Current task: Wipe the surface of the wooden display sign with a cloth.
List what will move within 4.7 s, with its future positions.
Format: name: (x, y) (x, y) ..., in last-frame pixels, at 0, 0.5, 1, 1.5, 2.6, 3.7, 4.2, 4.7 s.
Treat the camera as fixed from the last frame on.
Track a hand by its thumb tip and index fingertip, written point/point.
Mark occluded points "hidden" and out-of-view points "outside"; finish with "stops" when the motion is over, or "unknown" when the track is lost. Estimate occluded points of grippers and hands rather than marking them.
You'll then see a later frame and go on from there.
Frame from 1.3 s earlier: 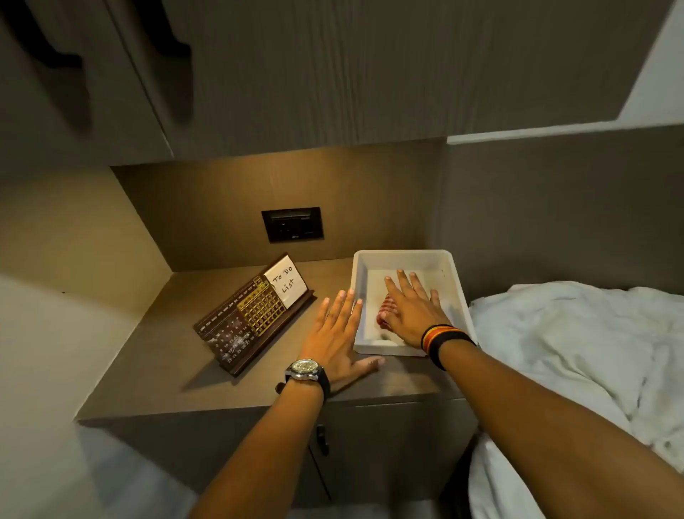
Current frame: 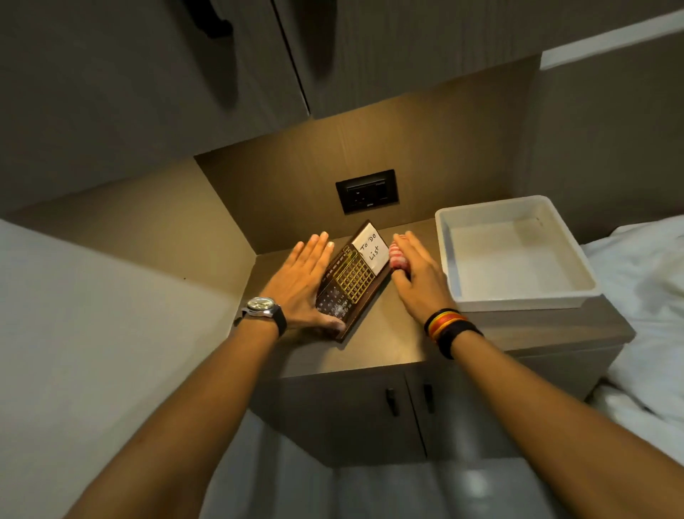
red and white striped cloth: (398, 258) (325, 285) (320, 290) (329, 309) (351, 302) (333, 314) (344, 313) (353, 301)
wooden calendar sign with to-do list note: (353, 277) (348, 270) (354, 272) (356, 273) (364, 271) stops
left hand: (344, 325)/(328, 243) (320, 333)/(324, 253) (329, 317)/(329, 255) (337, 323)/(332, 256) (347, 325)/(339, 254) (345, 315)/(337, 255) (349, 318)/(340, 253) (351, 322)/(343, 252)
right hand: (391, 268)/(393, 239) (329, 302)/(344, 266) (326, 318)/(327, 276) (340, 335)/(339, 290) (359, 321)/(364, 283) (347, 338)/(339, 297) (360, 331)/(352, 291) (364, 323)/(364, 284)

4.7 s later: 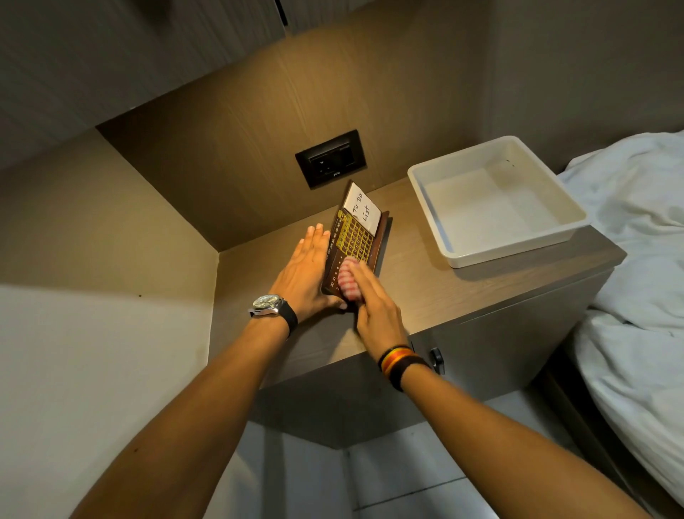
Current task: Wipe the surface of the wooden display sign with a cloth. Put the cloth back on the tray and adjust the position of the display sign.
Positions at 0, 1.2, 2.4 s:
red and white striped cloth: (348, 280) (486, 206) (496, 204)
left hand: (348, 303)/(323, 229) (507, 275)/(443, 221) (303, 259)/(281, 268)
right hand: (362, 301)/(354, 260) (499, 207)/(478, 202) (386, 210)/(372, 201)

